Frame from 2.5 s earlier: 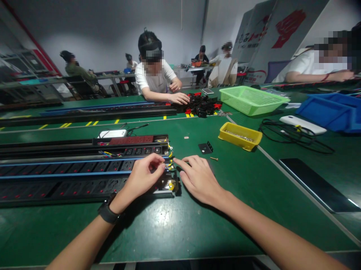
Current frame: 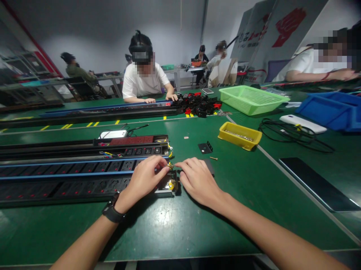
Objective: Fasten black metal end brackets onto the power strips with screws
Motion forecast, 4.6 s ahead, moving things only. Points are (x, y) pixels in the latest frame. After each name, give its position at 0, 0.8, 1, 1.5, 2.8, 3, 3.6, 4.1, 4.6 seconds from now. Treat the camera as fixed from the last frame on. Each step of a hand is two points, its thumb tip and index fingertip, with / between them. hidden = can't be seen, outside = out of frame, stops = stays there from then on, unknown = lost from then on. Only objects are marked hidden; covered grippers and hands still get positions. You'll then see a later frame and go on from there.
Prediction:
right hand: (182, 172)/(175, 167) (183, 170)/(177, 167) (185, 169)/(180, 167) (185, 167)/(180, 166) (189, 164)/(185, 163) (189, 163)/(185, 163) (190, 165)/(185, 165) (183, 173)/(175, 163) (176, 167)/(176, 167)

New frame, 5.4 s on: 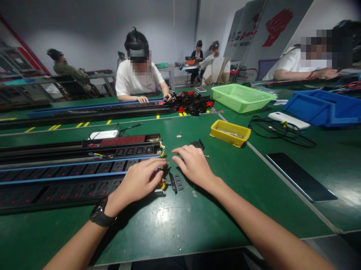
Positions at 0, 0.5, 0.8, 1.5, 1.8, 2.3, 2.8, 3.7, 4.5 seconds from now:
right hand: (174, 157)/(173, 154) (198, 144)/(197, 148) (195, 158)/(194, 160) (198, 157)/(198, 160) (207, 148)/(207, 151) (207, 148)/(206, 151) (205, 150)/(201, 151) (207, 155)/(204, 156) (207, 152)/(203, 153)

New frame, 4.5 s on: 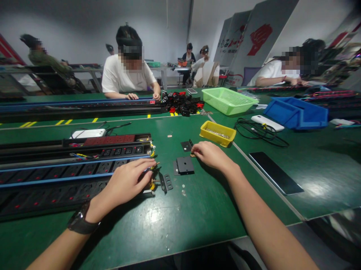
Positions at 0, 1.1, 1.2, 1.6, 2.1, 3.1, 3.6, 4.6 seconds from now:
black metal end bracket: (185, 164) (184, 164) (184, 164) (185, 149) (191, 143) (190, 144) (192, 144) (191, 147)
left hand: (151, 173)/(156, 165) (151, 172)/(157, 164) (151, 172)/(156, 165) (151, 173)/(157, 165) (151, 172)/(156, 165) (151, 173)/(157, 165) (150, 173)/(156, 165) (148, 172)/(150, 169)
right hand: (196, 152)/(192, 154) (183, 176)/(175, 158) (182, 175)/(175, 158) (181, 149)/(182, 130) (186, 142)/(187, 129) (188, 143)/(189, 135) (190, 141)/(190, 135) (190, 141)/(189, 138)

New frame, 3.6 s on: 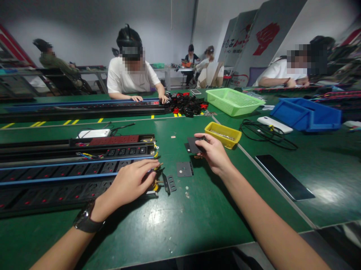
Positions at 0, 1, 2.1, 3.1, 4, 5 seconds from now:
black metal end bracket: (196, 146) (196, 149) (196, 149) (196, 149) (196, 149) (178, 178)
left hand: (154, 173)/(160, 165) (152, 172)/(153, 170) (169, 195)/(163, 173) (168, 192)/(165, 173) (164, 191)/(162, 173) (160, 190)/(160, 173)
right hand: (195, 142)/(195, 137) (194, 143)/(194, 139) (194, 142)/(193, 140) (194, 142)/(193, 140) (195, 142)/(194, 140) (174, 173)/(169, 171)

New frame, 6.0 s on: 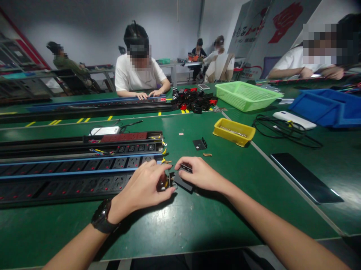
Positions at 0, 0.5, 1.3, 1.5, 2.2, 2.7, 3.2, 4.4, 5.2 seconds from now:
left hand: (171, 188)/(172, 170) (175, 191)/(174, 169) (174, 189)/(174, 166) (173, 190)/(175, 164) (167, 187)/(173, 171) (166, 188)/(167, 179) (167, 188)/(167, 180) (167, 188)/(168, 179) (172, 191)/(174, 169)
right hand: (183, 173)/(175, 170) (180, 168)/(176, 168) (178, 169)/(174, 169) (176, 168)/(173, 169) (176, 169)/(171, 170) (177, 175)/(170, 171) (183, 172)/(176, 169) (183, 165)/(178, 166) (175, 169)/(173, 170)

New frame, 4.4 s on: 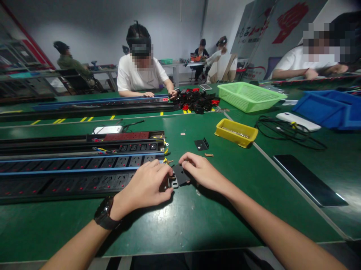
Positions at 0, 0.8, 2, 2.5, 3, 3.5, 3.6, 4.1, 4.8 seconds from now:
black metal end bracket with green sticker: (173, 181) (171, 181) (179, 180) (178, 181) (187, 186) (184, 204) (183, 206) (186, 206) (186, 202)
black metal end bracket: (181, 175) (178, 177) (193, 158) (209, 150) (213, 148) (212, 150) (209, 152) (206, 155) (185, 150)
left hand: (168, 187)/(169, 178) (173, 190)/(175, 168) (169, 168)/(168, 165) (185, 190)/(172, 175) (193, 194)/(185, 173) (188, 220)/(184, 198) (185, 222)/(183, 199) (187, 227)/(188, 203) (166, 158)/(166, 154)
right hand: (184, 164)/(180, 165) (176, 168)/(175, 169) (197, 147)/(194, 148) (216, 139)/(211, 139) (221, 138)/(216, 139) (218, 141)/(213, 141) (217, 142)/(212, 143) (212, 146)/(208, 147) (188, 147)/(187, 144)

